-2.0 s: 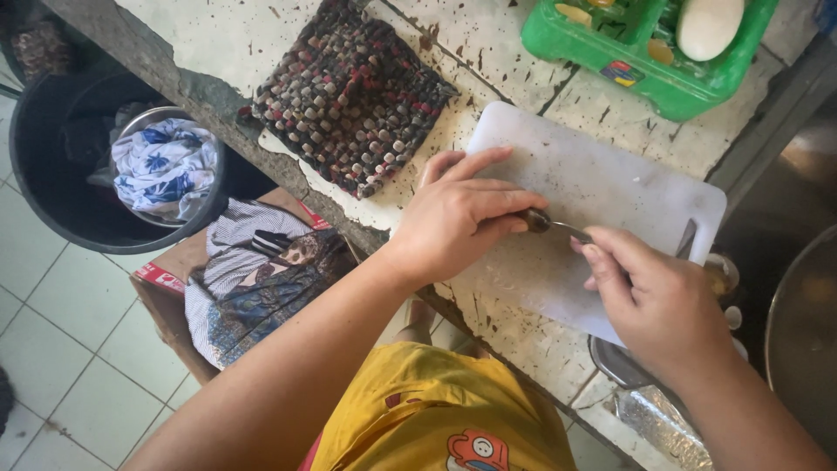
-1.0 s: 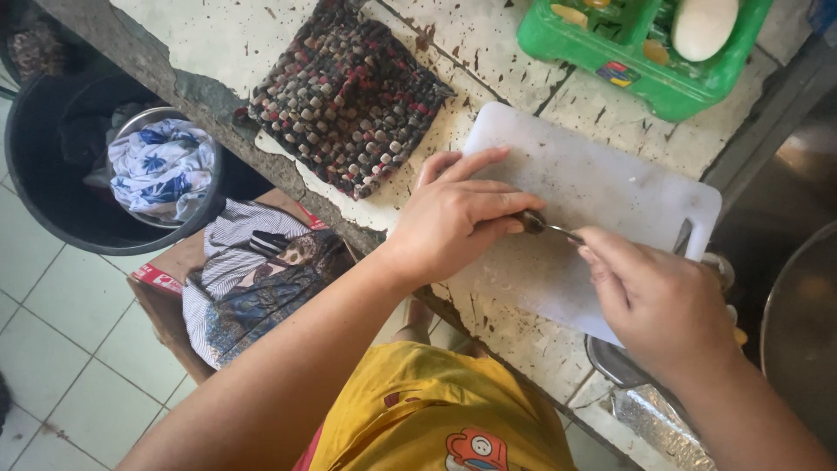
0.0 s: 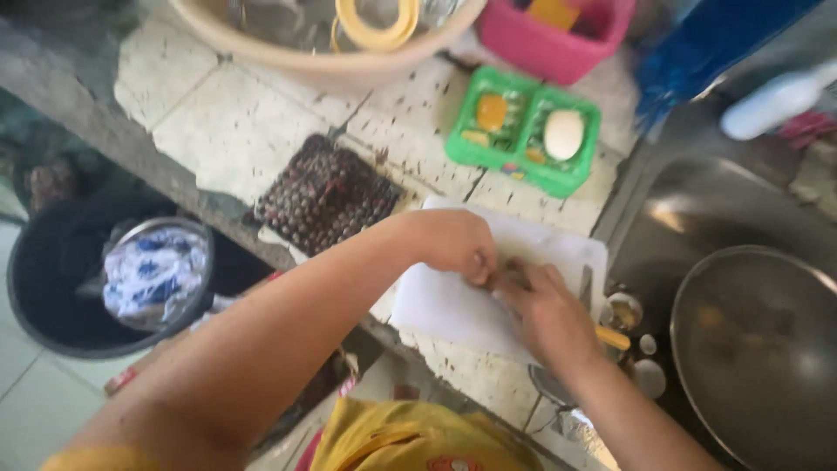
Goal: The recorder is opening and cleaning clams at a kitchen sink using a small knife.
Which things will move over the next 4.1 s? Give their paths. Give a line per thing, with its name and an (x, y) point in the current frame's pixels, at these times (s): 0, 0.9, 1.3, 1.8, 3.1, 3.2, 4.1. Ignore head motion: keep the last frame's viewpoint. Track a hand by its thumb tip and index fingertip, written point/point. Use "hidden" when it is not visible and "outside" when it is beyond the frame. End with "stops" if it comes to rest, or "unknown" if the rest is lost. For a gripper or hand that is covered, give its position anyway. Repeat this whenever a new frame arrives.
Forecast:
small curved knife with yellow and black handle: (556, 307) (709, 375) (781, 406) outside (590, 322) (586, 323) (572, 284)
brown clam: (494, 277) (619, 265) (752, 305) (803, 360) (541, 298) stops
left hand: (482, 280)/(488, 273) (617, 246)/(617, 250) (744, 286)/(735, 289) (787, 341)/(783, 344) (537, 298)/(544, 288) (540, 301)/(548, 288) (551, 323)/(540, 251)

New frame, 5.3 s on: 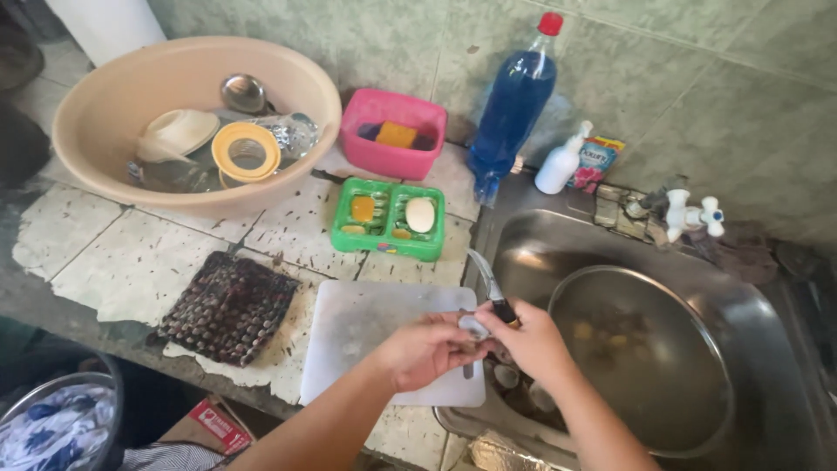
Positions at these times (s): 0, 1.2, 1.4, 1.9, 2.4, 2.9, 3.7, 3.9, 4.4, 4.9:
small curved knife with yellow and black handle: (498, 301) (576, 365) (604, 369) (613, 333) (583, 327) (591, 346) (597, 376) (607, 376) (672, 321) (690, 216)
brown clam: (473, 327) (537, 337) (569, 343) (608, 374) (550, 342) (553, 353) (550, 368) (573, 380) (617, 342) (608, 266)
empty clam shell half: hidden hidden hidden hidden (525, 322) (534, 367) hidden hidden hidden hidden
left hand: (464, 330)/(482, 324) (525, 338)/(539, 330) (549, 340)/(562, 330) (596, 355)/(600, 318) (531, 326)/(539, 327) (524, 367)/(542, 349) (523, 353)/(524, 347) (493, 332)/(490, 322) (599, 331)/(604, 332) (593, 262)/(595, 262)
right hand: (485, 317)/(488, 315) (585, 382)/(589, 353) (611, 386)/(608, 372) (589, 346)/(577, 348) (560, 335)/(546, 330) (562, 350)/(551, 348) (569, 373)/(557, 372) (586, 380)/(574, 376) (649, 324)/(643, 320) (678, 229)/(684, 218)

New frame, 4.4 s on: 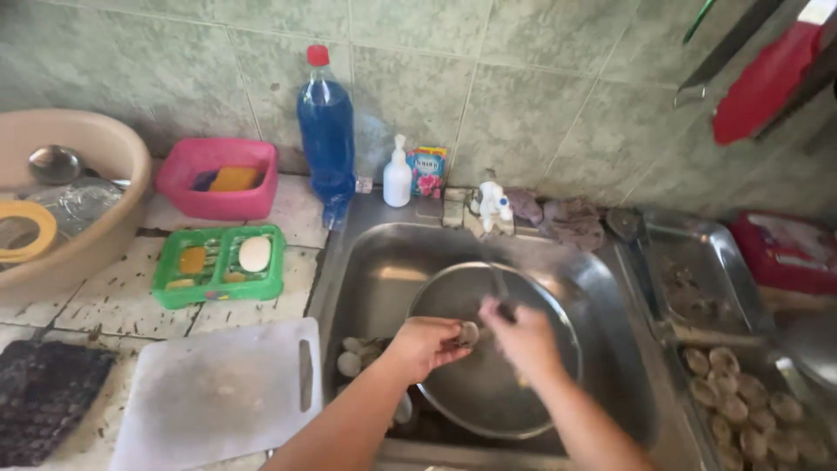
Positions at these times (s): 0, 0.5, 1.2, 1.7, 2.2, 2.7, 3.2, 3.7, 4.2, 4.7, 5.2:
small curved knife with yellow and black handle: (505, 304) (506, 204) (497, 214) (588, 280) (685, 351) outside outside outside outside (560, 393) (378, 361)
brown clam: (467, 335) (466, 262) (468, 271) (459, 270) (586, 380) outside outside outside outside hidden hidden
brown clam: hidden hidden hidden hidden hidden hidden hidden hidden hidden (453, 324) (271, 338)
left hand: (457, 328)/(464, 327) (458, 261)/(461, 261) (462, 262)/(465, 260) (461, 269)/(456, 270) (499, 322)/(496, 310) outside outside (458, 358)/(455, 352) (477, 365)/(479, 337) (444, 332)/(450, 311) (268, 354)/(263, 331)
right hand: (484, 311)/(484, 308) (498, 218)/(504, 207) (491, 221)/(511, 218) (503, 223)/(509, 249) (667, 349)/(653, 364) outside outside outside outside (562, 409)/(561, 398) (381, 371)/(385, 362)

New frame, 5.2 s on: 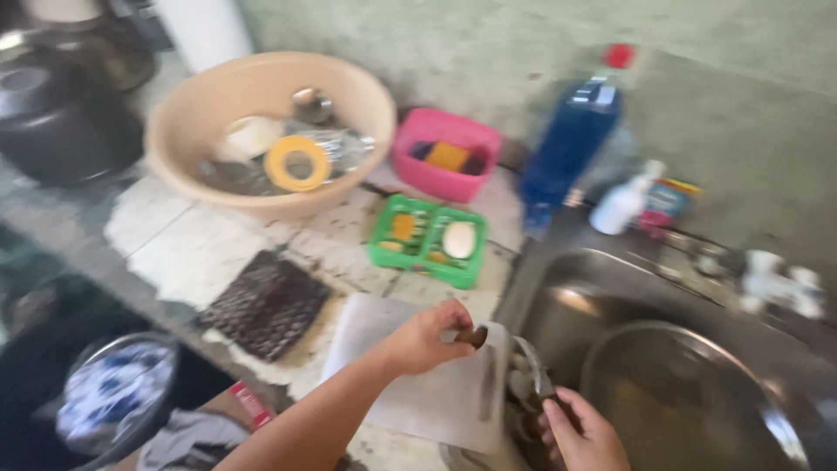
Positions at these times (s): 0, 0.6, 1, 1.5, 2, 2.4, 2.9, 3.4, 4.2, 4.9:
small curved knife with yellow and black handle: (545, 390) (461, 359) (462, 359) (457, 353) (480, 371) (472, 369) (471, 368) (472, 368) (465, 356) (470, 380)
brown clam: (473, 336) (405, 338) (405, 340) (407, 342) (413, 345) stops
left hand: (468, 351)/(467, 326) (393, 347)/(396, 329) (395, 350)/(398, 331) (395, 349)/(401, 332) (402, 353)/(408, 336) (402, 350)/(407, 331) stops
right hand: (550, 404)/(550, 393) (463, 370)/(466, 351) (465, 370)/(467, 353) (470, 372)/(460, 343) (483, 388)/(482, 368) (473, 381)/(475, 363) (473, 379)/(473, 359) (473, 379)/(475, 361) (476, 378)/(469, 352) (472, 390)/(472, 369)

